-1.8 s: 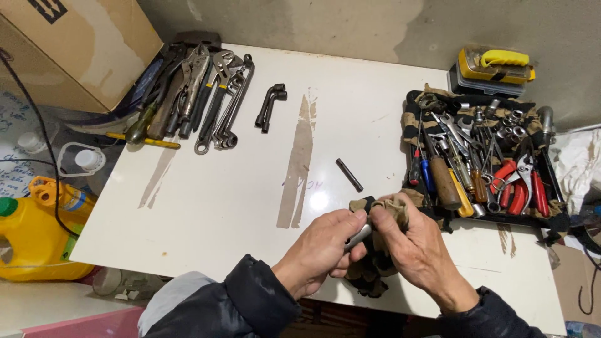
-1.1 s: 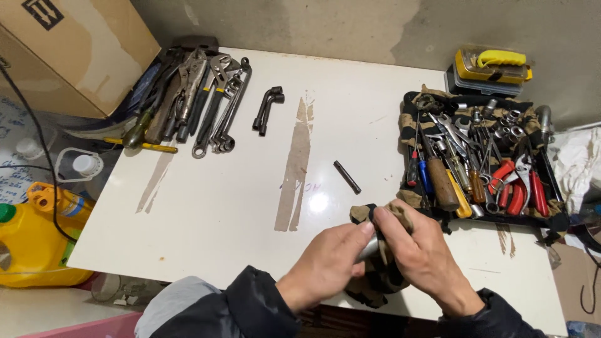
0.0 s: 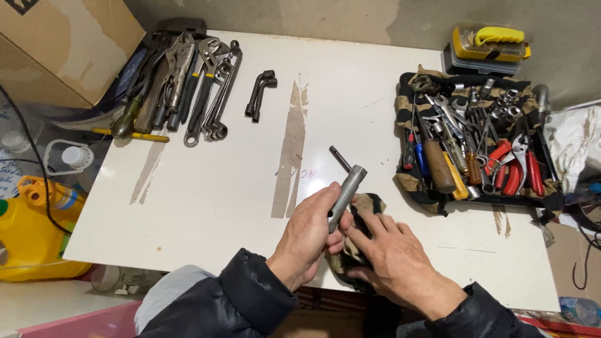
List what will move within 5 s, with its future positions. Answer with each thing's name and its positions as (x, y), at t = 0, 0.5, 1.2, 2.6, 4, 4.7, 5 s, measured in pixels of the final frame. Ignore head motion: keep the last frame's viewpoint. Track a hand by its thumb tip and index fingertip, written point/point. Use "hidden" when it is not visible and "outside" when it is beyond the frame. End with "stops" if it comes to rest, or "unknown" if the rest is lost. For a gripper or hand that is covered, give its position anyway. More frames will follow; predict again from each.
silver tubular socket wrench: (346, 198) (343, 201) (343, 210) (349, 223) (348, 225) (347, 232) (361, 230)
black and tan rag: (358, 237) (381, 191) (366, 192) (383, 228) (384, 235) (378, 240) (391, 248)
left hand: (336, 183)/(360, 199) (336, 188)/(347, 212) (336, 178)/(354, 217) (348, 199)/(350, 224) (345, 201)/(351, 222) (350, 208)/(336, 228) (360, 209)/(344, 218)
right hand: (353, 275)/(344, 224) (384, 211)/(388, 190) (360, 202)/(369, 186) (364, 207)/(366, 199) (363, 218)/(369, 216) (364, 222)/(380, 229) (373, 201)/(380, 225)

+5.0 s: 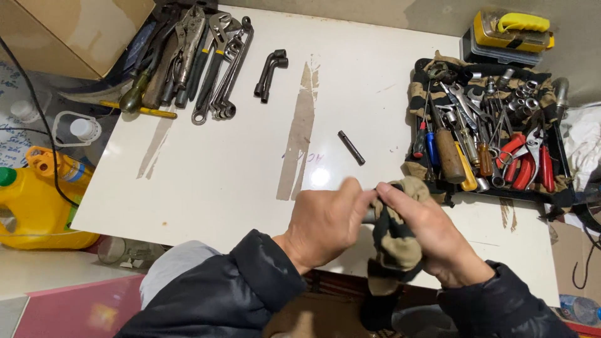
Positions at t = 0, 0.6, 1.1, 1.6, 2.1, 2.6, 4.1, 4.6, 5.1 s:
silver tubular socket wrench: (368, 215) (360, 210) (354, 217) hidden hidden hidden (357, 212) (360, 185) (354, 201)
black and tan rag: (396, 235) (391, 224) (382, 230) (375, 236) (401, 240) (366, 229) (385, 231) (388, 230) (393, 191)
left hand: (368, 194)/(351, 203) (353, 172)/(351, 201) (351, 183)/(344, 211) (352, 185)/(345, 207) (377, 199)/(372, 198) (346, 181)/(349, 198) (351, 177)/(349, 199) (375, 184)/(369, 192) (350, 170)/(364, 208)
right hand: (382, 187)/(386, 212) (383, 183)/(384, 213) (366, 214)/(376, 224) (358, 234)/(361, 219) (369, 245)/(365, 230) (377, 233)/(370, 211) (367, 231)/(372, 213) (365, 221)/(367, 211) (412, 189)/(387, 140)

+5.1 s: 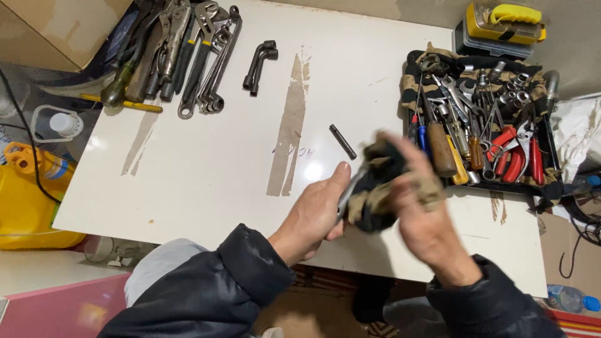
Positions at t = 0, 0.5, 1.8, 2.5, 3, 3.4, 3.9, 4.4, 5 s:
silver tubular socket wrench: (347, 195) (365, 210) hidden hidden (341, 191) (353, 220) (349, 222) (344, 204) (337, 184)
black and tan rag: (385, 185) (395, 202) (381, 188) (382, 185) (371, 186) (394, 182) (384, 193) (369, 191) (339, 205)
left hand: (342, 163)/(356, 202) (366, 190)/(365, 224) (354, 185)/(366, 210) (349, 175)/(347, 211) (339, 168)/(340, 196) (367, 189)/(362, 214) (359, 184)/(364, 215) (340, 169)/(342, 202) (335, 166)/(341, 187)
right hand: (404, 183)/(379, 132) (393, 152)/(395, 205) (356, 180)/(365, 181) (357, 180)/(359, 181) (347, 193)/(357, 149) (376, 156)/(392, 163) (357, 184)/(371, 188) (344, 201)/(361, 153) (310, 244)/(341, 182)

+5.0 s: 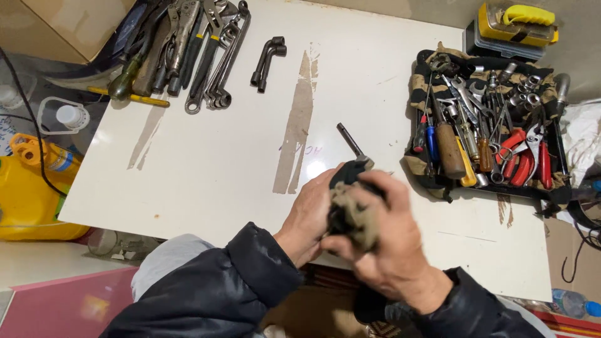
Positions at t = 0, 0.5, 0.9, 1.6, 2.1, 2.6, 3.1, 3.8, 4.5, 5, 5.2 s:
silver tubular socket wrench: (349, 185) (349, 181) (343, 196) (350, 182) (354, 184) (353, 185) (355, 188) (353, 190) (347, 205) (362, 207) (369, 208)
black and tan rag: (352, 207) (344, 206) (370, 187) (363, 199) (365, 201) (364, 207) (368, 210) (380, 183) (371, 186) (391, 208) (401, 214)
left hand: (347, 167)/(353, 188) (342, 161)/(349, 174) (344, 156)/(337, 194) (346, 159)/(359, 177) (351, 158)/(353, 192) (351, 159)/(347, 192) (354, 164)/(364, 194) (363, 159)/(374, 186) (355, 166)/(370, 190) (382, 188)/(370, 217) (390, 211)/(379, 203)
right hand: (322, 245)/(354, 183) (334, 247)/(339, 190) (376, 208)/(371, 180) (366, 203)/(362, 191) (363, 198)/(361, 177) (365, 206)/(358, 181) (371, 216)/(357, 190) (397, 181)/(391, 160) (367, 200)/(362, 180) (395, 173)/(385, 188) (397, 171)/(392, 193)

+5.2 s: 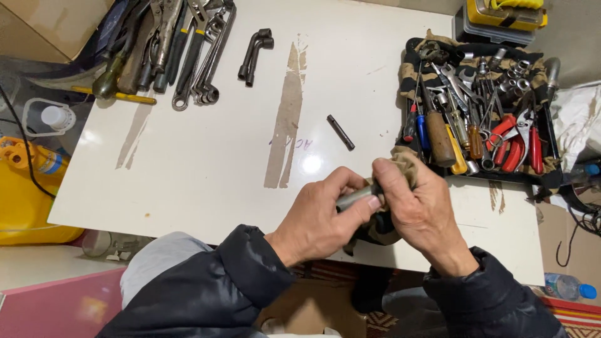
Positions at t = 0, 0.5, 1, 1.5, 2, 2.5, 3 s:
silver tubular socket wrench: (355, 197) (367, 194) (364, 199) (361, 204) (359, 208) (355, 195) (344, 162)
black and tan rag: (388, 202) (384, 203) (384, 205) (382, 211) (375, 220) (384, 208) (346, 225)
left hand: (375, 199)/(365, 192) (369, 183)/(373, 215) (377, 187)/(360, 205) (373, 190)/(345, 208) (360, 183)/(361, 227) (373, 193)/(351, 205) (331, 144)/(351, 179)
right hand: (382, 159)/(378, 182) (383, 161)/(374, 191) (378, 156)/(375, 186) (379, 165)/(369, 189) (380, 178)/(367, 174) (380, 151)/(366, 176) (346, 240)/(349, 192)

